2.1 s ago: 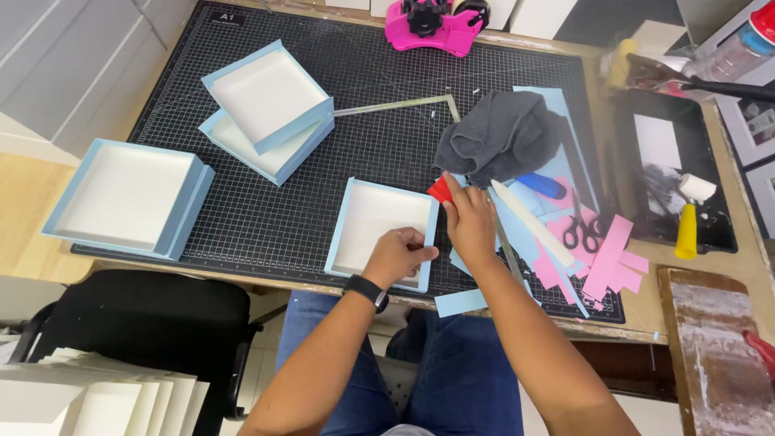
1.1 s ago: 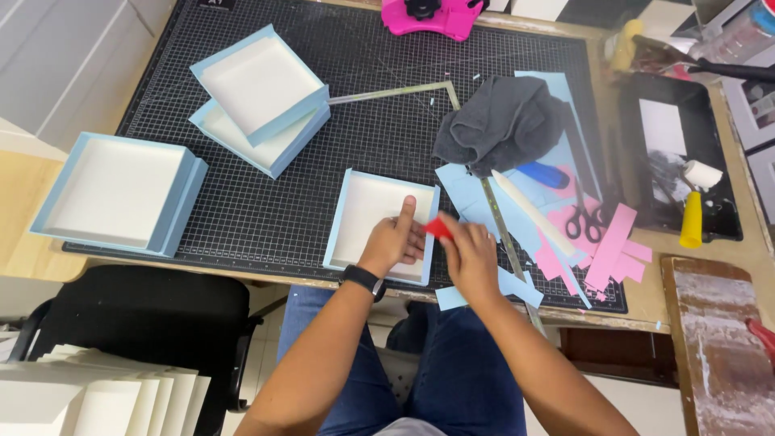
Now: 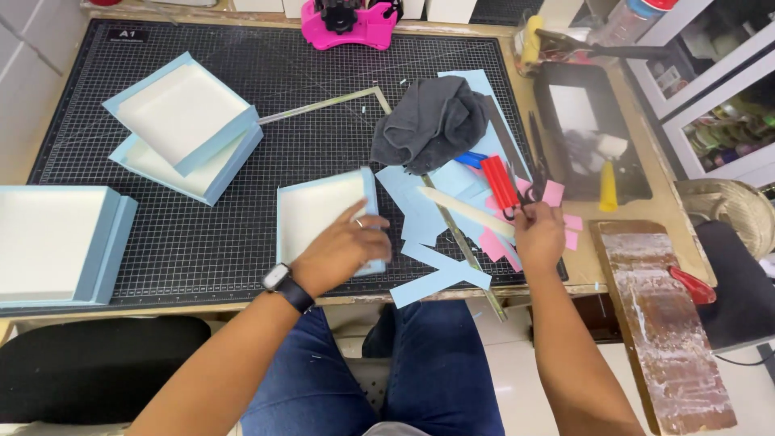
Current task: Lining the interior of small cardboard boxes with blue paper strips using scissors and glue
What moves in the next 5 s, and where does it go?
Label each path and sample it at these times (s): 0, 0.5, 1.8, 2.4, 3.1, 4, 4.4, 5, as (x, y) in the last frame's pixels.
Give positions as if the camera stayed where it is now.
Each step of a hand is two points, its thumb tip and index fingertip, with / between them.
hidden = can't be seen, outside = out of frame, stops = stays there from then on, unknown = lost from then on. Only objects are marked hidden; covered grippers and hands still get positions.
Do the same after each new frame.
shallow blue and white cardboard box: (327, 225) (324, 298) (330, 303) (297, 323) (321, 289) stops
black-handled scissors: (521, 200) (523, 198) (399, 256) (336, 274) (357, 243) (389, 244) (385, 241) (390, 237)
left hand: (373, 262)/(390, 257) (325, 219)/(337, 206) (278, 309)/(252, 250) (318, 256)/(300, 231) (360, 235)/(346, 213) (359, 244)/(358, 213) stops
right hand: (516, 215)/(528, 213) (517, 215)/(531, 213) (397, 257)/(415, 232) (341, 269)/(353, 263) (353, 240)/(387, 210) (423, 269)/(440, 248) (420, 268)/(435, 247) (430, 259)/(442, 249)

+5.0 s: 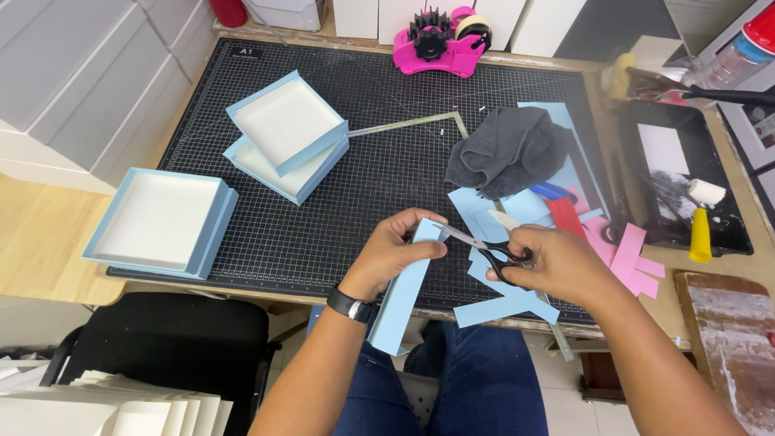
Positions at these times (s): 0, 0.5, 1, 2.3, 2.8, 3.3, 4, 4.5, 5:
black-handled scissors: (487, 247) (489, 242) (477, 240) (478, 231) (474, 241) (477, 243) (480, 247) stops
right hand: (507, 277)/(521, 269) (518, 269)/(530, 262) (497, 270)/(511, 252) (495, 264)/(509, 253) (491, 276)/(507, 252) (496, 277)/(509, 258) (496, 283)/(508, 262) (501, 278)/(511, 267) (502, 276)/(515, 266)

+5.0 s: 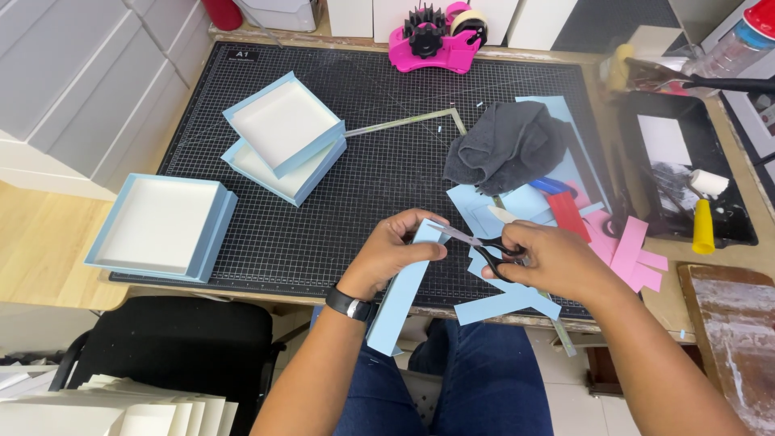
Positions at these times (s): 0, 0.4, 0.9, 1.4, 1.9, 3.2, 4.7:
black-handled scissors: (480, 243) (475, 242) (478, 242) (476, 242) (480, 239) (471, 227) (495, 215)
right hand: (501, 272)/(514, 262) (493, 276)/(510, 261) (496, 272)/(510, 261) (496, 272)/(509, 259) (504, 266)/(516, 259) (492, 257)/(508, 250) (495, 240)/(513, 244)

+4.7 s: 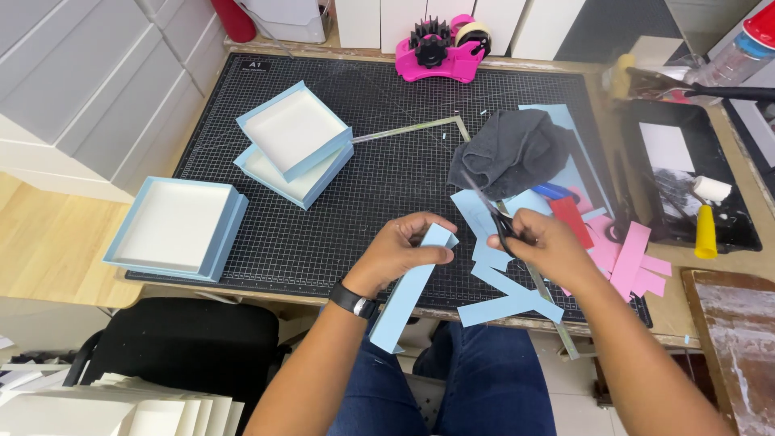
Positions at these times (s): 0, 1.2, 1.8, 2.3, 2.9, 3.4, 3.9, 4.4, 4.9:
shallow blue and white cardboard box: (409, 288) (402, 236) (428, 222) (430, 212) (422, 223) (391, 240) (383, 245) (382, 246) (420, 243)
black-handled scissors: (498, 218) (465, 225) (559, 217) (544, 199) (548, 222) (473, 295) (469, 295) (470, 296) (521, 274)
left hand: (454, 262)/(456, 233) (388, 269)/(375, 226) (419, 236)/(410, 207) (445, 202)/(451, 185) (460, 210)/(462, 217) (435, 228)/(438, 219) (430, 236)/(431, 223) (429, 240)/(432, 227) (378, 243)/(398, 242)
right hand: (498, 242)/(515, 246) (437, 244)/(439, 240) (532, 228)/(519, 214) (532, 210)/(504, 202) (532, 250)/(507, 230) (462, 319)/(459, 322) (460, 322)/(458, 328) (459, 322)/(457, 332) (470, 271)/(506, 263)

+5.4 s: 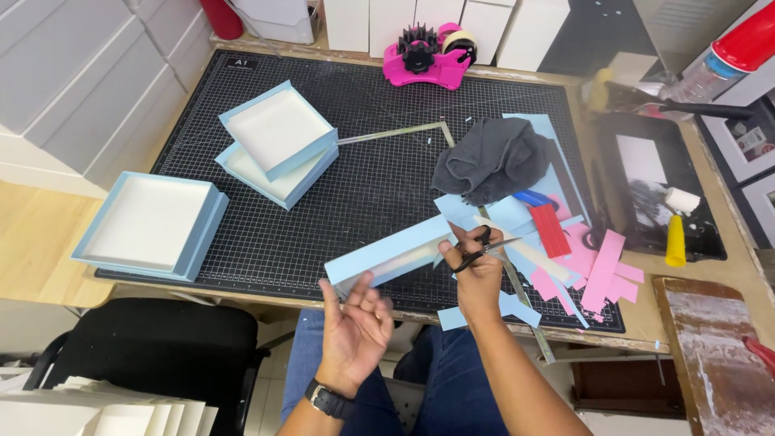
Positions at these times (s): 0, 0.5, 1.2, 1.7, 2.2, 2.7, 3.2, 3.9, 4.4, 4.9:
shallow blue and white cardboard box: (394, 256) (399, 254) (402, 265) (405, 266) (409, 270) (413, 272) stops
black-handled scissors: (483, 248) (479, 242) (483, 220) (487, 220) (501, 244) (503, 249) (504, 250) (503, 250) (505, 248) (473, 206)
left hand: (323, 282)/(369, 276) (441, 250)/(440, 215) (448, 225)/(449, 208) (454, 226)/(453, 211) (459, 238)/(461, 214) (460, 245)/(466, 220) (458, 244)/(464, 219) (457, 243)/(463, 219) (456, 242)/(463, 218) (462, 245)/(466, 210)
right hand: (447, 245)/(452, 229) (444, 240)/(468, 234) (449, 214)/(475, 207) (454, 217)/(479, 210) (494, 274)/(529, 268) (501, 280)/(535, 273) (503, 281)/(535, 275) (503, 280)/(536, 279) (500, 277)/(525, 275) (466, 217)/(494, 197)

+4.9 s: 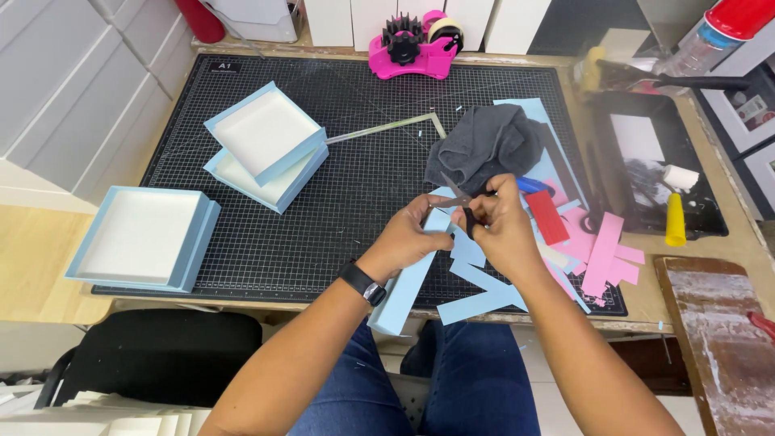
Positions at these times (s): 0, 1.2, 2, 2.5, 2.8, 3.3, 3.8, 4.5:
shallow blue and white cardboard box: (408, 271) (395, 251) (413, 240) (401, 265) (404, 256) (395, 252) (382, 258) (368, 279)
black-handled scissors: (464, 202) (488, 245) (401, 308) (535, 240) (502, 242) (505, 273) (499, 258) (465, 264)
left hand: (454, 243)/(456, 207) (383, 202)/(387, 184) (368, 255)/(360, 214) (356, 241)/(363, 223) (393, 262)/(405, 226) (432, 293)/(449, 268) (423, 251)/(423, 254) (417, 254)/(413, 256)
right hand: (457, 214)/(484, 191) (473, 274)/(493, 278) (392, 329)/(401, 342) (483, 241)/(512, 234) (458, 250)/(487, 238) (454, 272)/(488, 252) (453, 267)/(479, 245) (433, 270)/(461, 253)

